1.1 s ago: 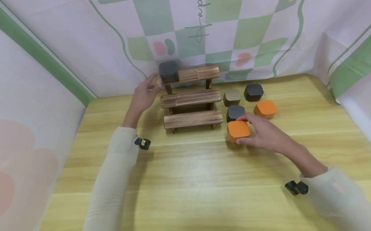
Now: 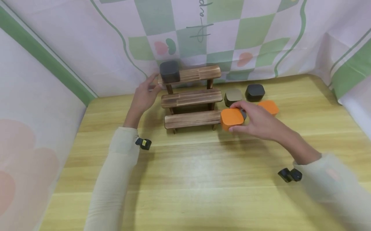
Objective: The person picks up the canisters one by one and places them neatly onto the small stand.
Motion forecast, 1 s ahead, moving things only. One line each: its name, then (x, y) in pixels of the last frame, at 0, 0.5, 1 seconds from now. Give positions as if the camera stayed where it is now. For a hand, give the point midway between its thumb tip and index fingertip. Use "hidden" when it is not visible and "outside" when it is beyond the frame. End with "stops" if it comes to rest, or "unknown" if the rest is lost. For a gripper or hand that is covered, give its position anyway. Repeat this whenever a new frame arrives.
orange canister: (232, 119) (228, 111) (230, 98)
right hand: (237, 119) (234, 111) (235, 97)

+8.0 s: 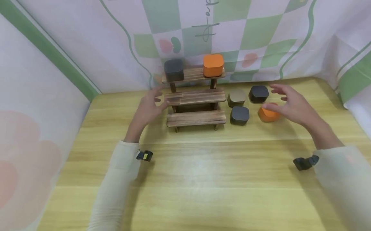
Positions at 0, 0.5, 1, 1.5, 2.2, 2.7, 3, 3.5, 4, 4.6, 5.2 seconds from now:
orange canister: (268, 112) (268, 112) (268, 112) (268, 112) (270, 112) (270, 112) (271, 112) (270, 110) (270, 106) (264, 103) (253, 101)
right hand: (274, 95) (280, 99) (281, 106) (281, 108) (278, 110) (276, 111) (276, 111) (275, 109) (275, 105) (271, 102) (258, 101)

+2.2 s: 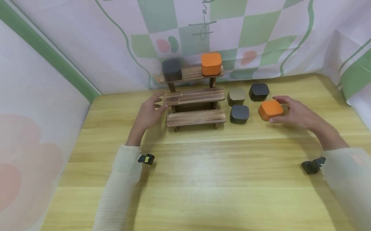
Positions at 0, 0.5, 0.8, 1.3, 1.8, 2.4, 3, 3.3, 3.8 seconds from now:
orange canister: (271, 110) (271, 110) (271, 110) (271, 108) (270, 104) (264, 101) (252, 100) (243, 101) (231, 101)
right hand: (279, 108) (276, 109) (276, 109) (276, 107) (276, 103) (271, 100) (257, 99) (249, 100) (237, 100)

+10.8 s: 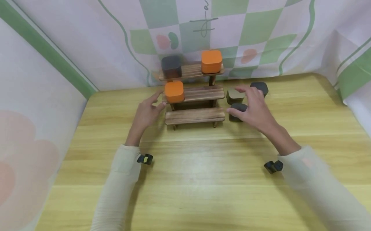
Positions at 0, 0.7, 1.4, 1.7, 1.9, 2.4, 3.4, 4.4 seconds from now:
dark gray canister: (238, 112) (238, 112) (238, 112) (239, 113) (239, 112) (238, 112) (241, 107) (239, 98)
right hand: (239, 99) (250, 103) (252, 110) (248, 110) (246, 111) (245, 111) (247, 106) (245, 97)

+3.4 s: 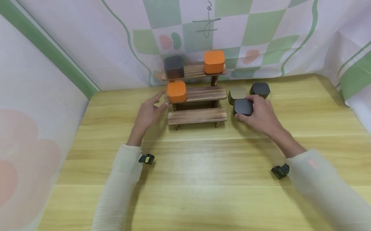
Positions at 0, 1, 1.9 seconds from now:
dark gray canister: (243, 108) (242, 99) hidden
right hand: (249, 106) (247, 98) unknown

